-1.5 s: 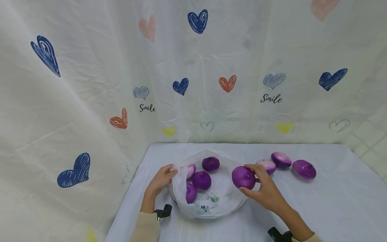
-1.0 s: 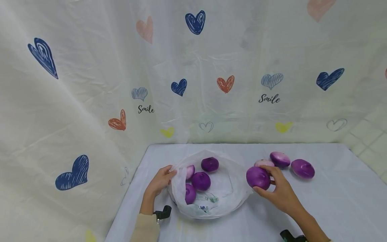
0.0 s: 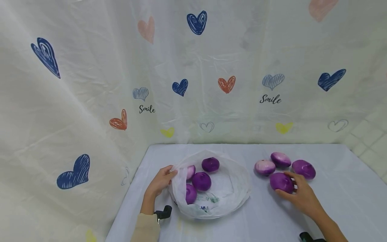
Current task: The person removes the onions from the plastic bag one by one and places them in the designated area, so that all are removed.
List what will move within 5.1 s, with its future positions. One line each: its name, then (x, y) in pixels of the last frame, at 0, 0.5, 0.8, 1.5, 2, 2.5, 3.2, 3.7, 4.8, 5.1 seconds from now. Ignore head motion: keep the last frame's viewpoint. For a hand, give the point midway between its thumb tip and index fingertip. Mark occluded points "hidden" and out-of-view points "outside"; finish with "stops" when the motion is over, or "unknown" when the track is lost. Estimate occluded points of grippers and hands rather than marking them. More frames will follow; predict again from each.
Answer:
right hand: (286, 183) (287, 181) (289, 179) (290, 175) (293, 176) (279, 168) (220, 178) (207, 179) stops

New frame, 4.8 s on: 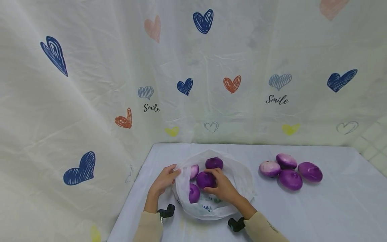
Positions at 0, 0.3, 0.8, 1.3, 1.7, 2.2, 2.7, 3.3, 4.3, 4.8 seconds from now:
dark purple onion: (206, 181) (208, 178) (214, 176) (222, 175) (233, 174) (250, 174) (274, 174) (305, 178) (324, 192) (320, 193)
right hand: (209, 181) (212, 179) (218, 177) (226, 176) (237, 174) (256, 174) (279, 176) (311, 178) (331, 188) (327, 190)

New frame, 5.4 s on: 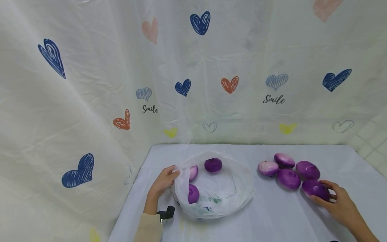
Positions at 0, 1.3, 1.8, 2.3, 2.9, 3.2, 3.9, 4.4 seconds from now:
purple onion: (192, 194) (192, 194) (192, 194) (192, 194) (192, 193) (192, 192) (200, 187) (216, 179)
right hand: (323, 188) (252, 179) (213, 184) (198, 189) (194, 193) (195, 192) (205, 187) (221, 179)

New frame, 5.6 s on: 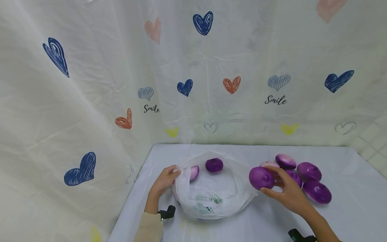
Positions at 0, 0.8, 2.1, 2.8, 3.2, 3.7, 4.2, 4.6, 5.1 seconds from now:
purple onion: (262, 178) (272, 183) (279, 197) stops
right hand: (268, 178) (280, 183) (287, 197) (288, 197) (293, 191) (273, 182) (231, 177) (212, 178) (203, 177)

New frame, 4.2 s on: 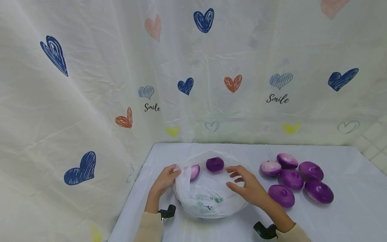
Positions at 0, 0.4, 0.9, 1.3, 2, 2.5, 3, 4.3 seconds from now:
pale pink and purple onion: (194, 171) (194, 171) (194, 171) (194, 171) (195, 171) (202, 173) (218, 175) (269, 179)
right hand: (231, 177) (212, 178) (204, 176) (200, 173) (198, 171) (208, 173) (223, 176) (278, 181)

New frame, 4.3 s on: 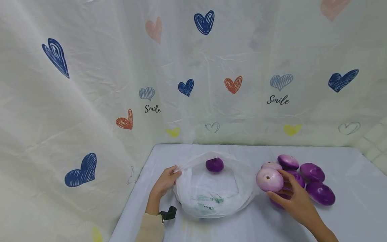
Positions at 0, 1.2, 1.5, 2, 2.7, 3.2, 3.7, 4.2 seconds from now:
pale pink and purple onion: (270, 180) (305, 190) (312, 195) (313, 201) (309, 204) stops
right hand: (278, 182) (317, 190) (323, 195) (323, 201) (320, 206) (320, 206) (322, 204) (312, 186)

